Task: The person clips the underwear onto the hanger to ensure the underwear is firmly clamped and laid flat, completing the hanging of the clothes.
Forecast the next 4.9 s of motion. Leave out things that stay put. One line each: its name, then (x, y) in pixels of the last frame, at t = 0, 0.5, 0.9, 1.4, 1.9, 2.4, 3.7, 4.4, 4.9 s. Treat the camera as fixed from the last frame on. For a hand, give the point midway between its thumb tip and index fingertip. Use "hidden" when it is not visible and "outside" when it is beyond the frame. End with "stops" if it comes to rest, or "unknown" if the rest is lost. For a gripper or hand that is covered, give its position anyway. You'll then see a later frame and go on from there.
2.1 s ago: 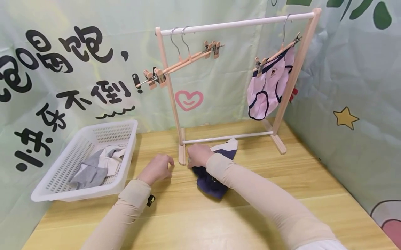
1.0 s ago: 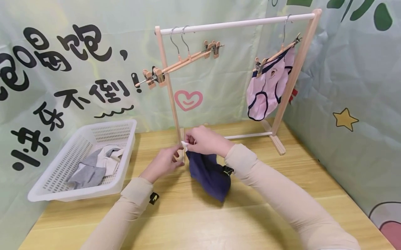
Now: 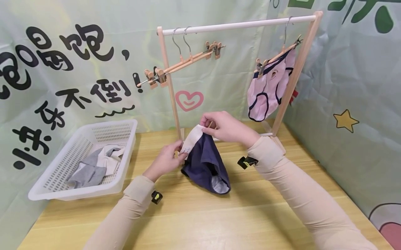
navy underwear with white waistband: (204, 163) (207, 161) (208, 161) (211, 163) (204, 159) (197, 143) (215, 181) (218, 182) (219, 183)
left hand: (190, 154) (186, 155) (182, 156) (180, 167) (167, 156) (159, 141) (196, 187) (200, 185) (200, 186)
right hand: (205, 129) (215, 125) (225, 125) (230, 128) (233, 130) (237, 117) (237, 172) stops

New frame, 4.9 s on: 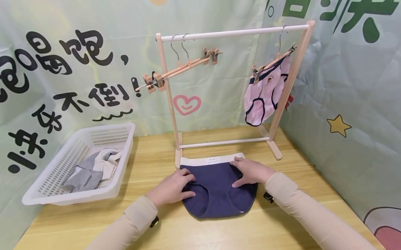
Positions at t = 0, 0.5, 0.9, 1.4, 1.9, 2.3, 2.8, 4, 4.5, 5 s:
wooden clip hanger: (189, 66) (189, 66) (189, 66) (189, 66) (189, 66) (192, 66) (195, 67) (202, 59) (196, 66) (190, 83)
left hand: (197, 190) (193, 165) (169, 124) (151, 95) (156, 86) (167, 80) (183, 80) (187, 72) (179, 81) (173, 97)

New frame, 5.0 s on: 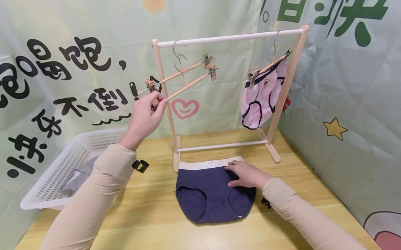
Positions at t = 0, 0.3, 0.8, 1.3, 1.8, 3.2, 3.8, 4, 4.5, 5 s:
wooden clip hanger: (187, 87) (186, 100) (196, 128) (205, 146) (212, 152) (211, 155) stops
left hand: (169, 101) (169, 113) (179, 137) (190, 151) (197, 155) (187, 154) (185, 168) (185, 168) stops
right hand: (230, 178) (230, 178) (231, 179) (232, 181) (232, 182) (232, 181) (228, 176) (217, 169) (191, 158) (190, 160)

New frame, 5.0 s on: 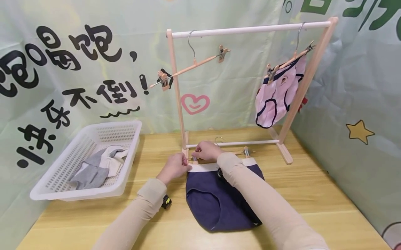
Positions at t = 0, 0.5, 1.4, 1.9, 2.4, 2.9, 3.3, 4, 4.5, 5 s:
right hand: (199, 157) (197, 156) (196, 153) (195, 153) (195, 150) (194, 151) (193, 153) stops

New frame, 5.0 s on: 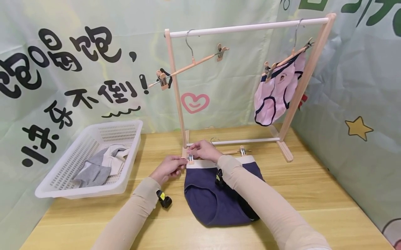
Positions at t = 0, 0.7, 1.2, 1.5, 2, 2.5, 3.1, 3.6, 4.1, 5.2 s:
navy underwear with white waistband: (220, 191) (222, 191) (224, 190) (226, 190) (226, 190) (229, 192) stops
left hand: (191, 163) (189, 164) (187, 162) (193, 159) (221, 159) (239, 150) (244, 149) (248, 146) stops
right hand: (191, 152) (207, 144) (227, 142) (236, 142) (252, 146) (256, 157) (258, 161) (256, 159) (256, 159) (255, 156)

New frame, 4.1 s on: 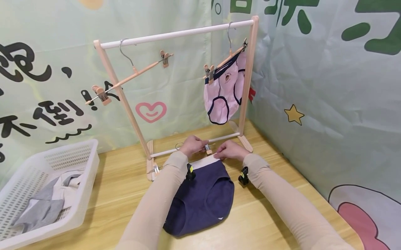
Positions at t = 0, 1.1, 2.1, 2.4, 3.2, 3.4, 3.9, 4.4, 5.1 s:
navy underwear with white waistband: (199, 194) (199, 194) (198, 195) (196, 194) (194, 193) (194, 193) (193, 193) (195, 197) (190, 193)
left hand: (211, 146) (212, 145) (210, 146) (200, 143) (172, 165) (172, 167) (169, 168) (172, 170) (166, 165)
right hand: (219, 158) (217, 154) (219, 155) (219, 155) (219, 156) (219, 156) (219, 156) (221, 157) (237, 127)

